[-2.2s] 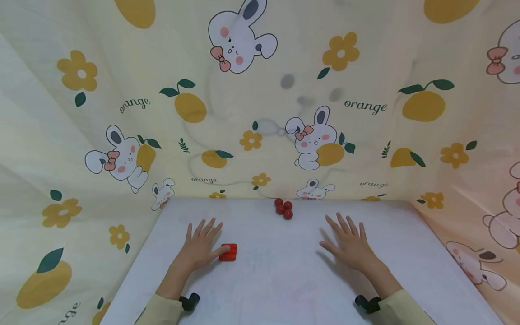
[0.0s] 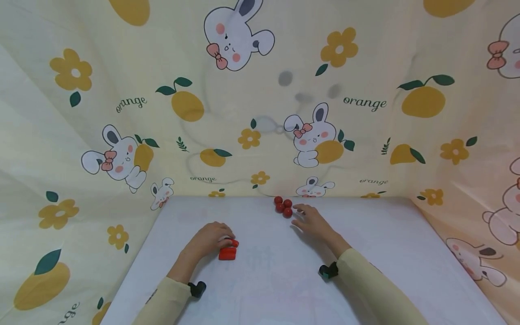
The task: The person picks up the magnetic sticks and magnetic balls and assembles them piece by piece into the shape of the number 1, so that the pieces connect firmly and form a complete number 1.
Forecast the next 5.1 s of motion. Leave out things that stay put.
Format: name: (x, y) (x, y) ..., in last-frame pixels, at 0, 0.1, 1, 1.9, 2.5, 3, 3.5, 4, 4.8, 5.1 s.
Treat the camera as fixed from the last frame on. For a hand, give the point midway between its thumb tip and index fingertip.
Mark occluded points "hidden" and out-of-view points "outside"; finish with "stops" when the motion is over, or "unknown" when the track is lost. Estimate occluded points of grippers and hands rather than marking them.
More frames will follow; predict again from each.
red magnetic stick: (232, 243) (231, 243) (236, 241) (252, 242) (264, 246) (271, 247) (277, 247) (279, 246) stops
red magnetic ball: (287, 212) (287, 212) (288, 211) (290, 214) (294, 218) (290, 226) (287, 232) stops
left hand: (237, 242) (238, 243) (241, 243) (258, 243) (270, 248) (276, 249) (282, 250) (285, 249) stops
right hand: (297, 214) (296, 214) (292, 213) (295, 213) (297, 217) (294, 226) (291, 230) stops

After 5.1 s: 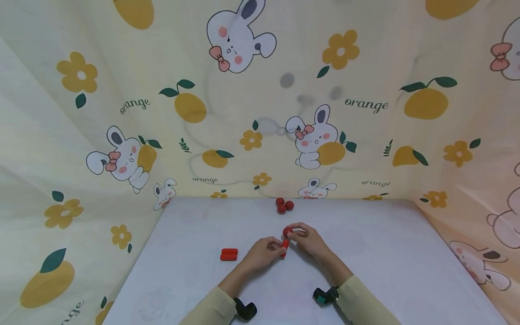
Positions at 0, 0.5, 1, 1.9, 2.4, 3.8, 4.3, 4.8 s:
left hand: (290, 249) (290, 248) (290, 247) (287, 244) (279, 228) (287, 210) stops

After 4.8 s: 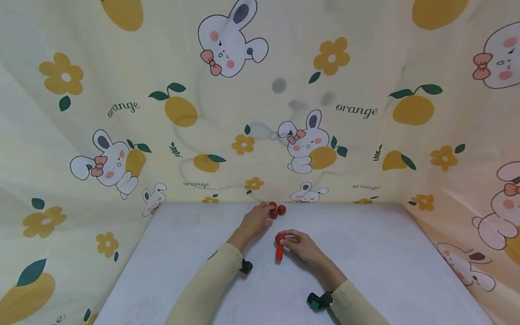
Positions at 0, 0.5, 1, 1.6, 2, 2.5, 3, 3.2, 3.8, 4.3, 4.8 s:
red magnetic ball: (273, 213) (271, 215) (270, 217) (269, 222) (270, 226) (270, 234) (271, 244) (271, 249) (272, 260) (274, 263) (276, 262)
left hand: (278, 216) (277, 217) (276, 218) (275, 223) (275, 226) (277, 235) (278, 246) (278, 250) (279, 262) stops

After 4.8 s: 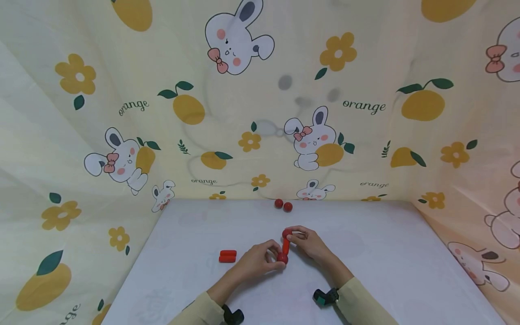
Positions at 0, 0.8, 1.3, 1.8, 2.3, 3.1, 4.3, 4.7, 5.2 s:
red magnetic stick: (285, 246) (285, 246) (283, 245) (283, 243) (283, 240) (284, 237) (285, 234) stops
red magnetic ball: (283, 258) (282, 259) (281, 257) (279, 255) (280, 250) (280, 245) (282, 243) stops
left hand: (288, 260) (287, 259) (285, 257) (284, 254) (284, 251) (283, 246) (281, 245) (274, 246) (257, 243)

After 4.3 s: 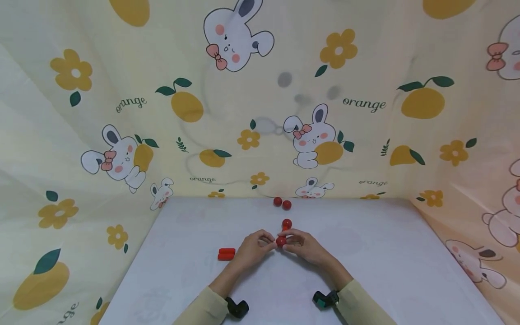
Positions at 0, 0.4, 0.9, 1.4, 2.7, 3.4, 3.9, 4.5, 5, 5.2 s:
red magnetic stick: (227, 251) (227, 251) (227, 251) (227, 251) (228, 251) (229, 247) (237, 243) (250, 246) (258, 249) (261, 250)
left hand: (280, 243) (273, 244) (256, 242) (243, 242) (233, 250) (233, 248) (242, 244) (255, 246) (265, 249) (266, 251)

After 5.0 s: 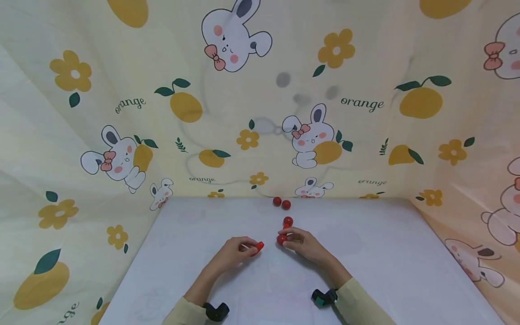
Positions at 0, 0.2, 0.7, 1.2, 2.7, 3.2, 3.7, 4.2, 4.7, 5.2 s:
red magnetic stick: (258, 248) (260, 250) (267, 251) (274, 252) (278, 252) stops
left hand: (264, 249) (265, 250) (273, 252) (279, 252) (283, 251) (283, 250) (283, 250) (281, 248) (276, 239) (274, 223)

